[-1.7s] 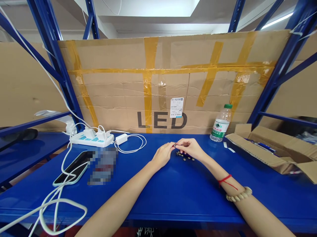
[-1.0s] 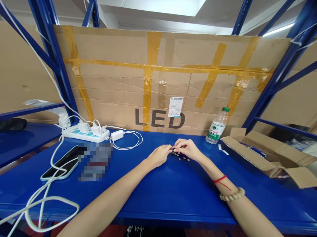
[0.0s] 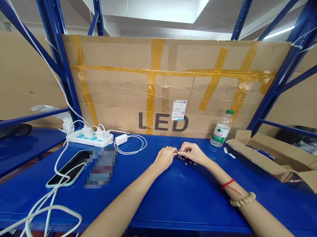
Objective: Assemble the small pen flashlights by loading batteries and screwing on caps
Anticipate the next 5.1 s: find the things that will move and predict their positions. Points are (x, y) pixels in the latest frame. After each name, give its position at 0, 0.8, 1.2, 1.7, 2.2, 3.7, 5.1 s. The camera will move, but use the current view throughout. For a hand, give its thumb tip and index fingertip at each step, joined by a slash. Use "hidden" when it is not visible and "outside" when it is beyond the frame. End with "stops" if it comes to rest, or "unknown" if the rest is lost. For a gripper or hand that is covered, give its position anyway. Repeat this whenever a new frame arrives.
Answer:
right hand: (178, 152)/(181, 154) (186, 150)/(188, 151) (185, 158)/(185, 157) (198, 146)/(192, 145) (201, 150)/(194, 149) (182, 146)/(179, 144) (181, 150)/(176, 145)

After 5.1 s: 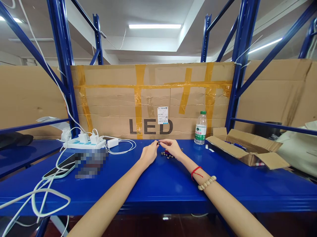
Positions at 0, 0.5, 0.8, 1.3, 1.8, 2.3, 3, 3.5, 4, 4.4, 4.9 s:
right hand: (160, 143)/(158, 141) (160, 144)/(158, 142) (159, 145)/(157, 143) (161, 141)/(161, 141) (160, 143)/(160, 142) (160, 145)/(159, 144) (161, 148)/(161, 146) (161, 149)/(163, 150) stops

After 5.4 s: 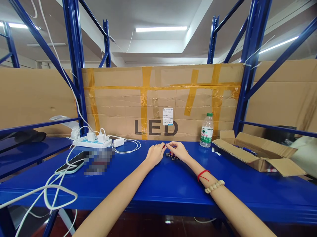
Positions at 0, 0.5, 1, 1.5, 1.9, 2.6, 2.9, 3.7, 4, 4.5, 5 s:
right hand: (166, 144)/(166, 147) (166, 144)/(166, 145) (166, 145)/(165, 144) (165, 146)/(164, 143) (166, 145)/(165, 143) (166, 151)/(168, 151) (165, 151)/(168, 152) (164, 146)/(167, 150) stops

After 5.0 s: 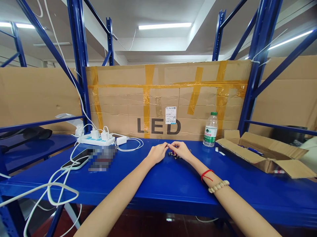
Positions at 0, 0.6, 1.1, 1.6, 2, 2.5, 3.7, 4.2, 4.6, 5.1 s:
right hand: (168, 144)/(170, 149) (167, 145)/(170, 149) (167, 145)/(169, 149) (168, 146)/(169, 146) (168, 145)/(167, 144) (168, 146)/(167, 144) (168, 145)/(167, 143) (168, 147)/(167, 145) (168, 150)/(170, 150) (167, 150)/(171, 150)

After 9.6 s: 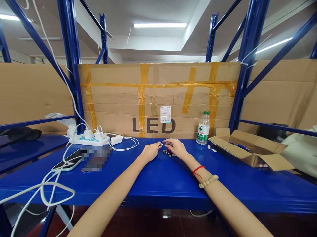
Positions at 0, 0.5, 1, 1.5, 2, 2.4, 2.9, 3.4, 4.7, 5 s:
right hand: (166, 145)/(163, 143) (171, 140)/(167, 135) (173, 131)/(172, 137) (172, 130)/(180, 141) (172, 129)/(179, 141) (174, 127)/(175, 138) (173, 128)/(172, 136) (175, 129)/(173, 136) (161, 143)/(162, 141) (162, 142)/(161, 139)

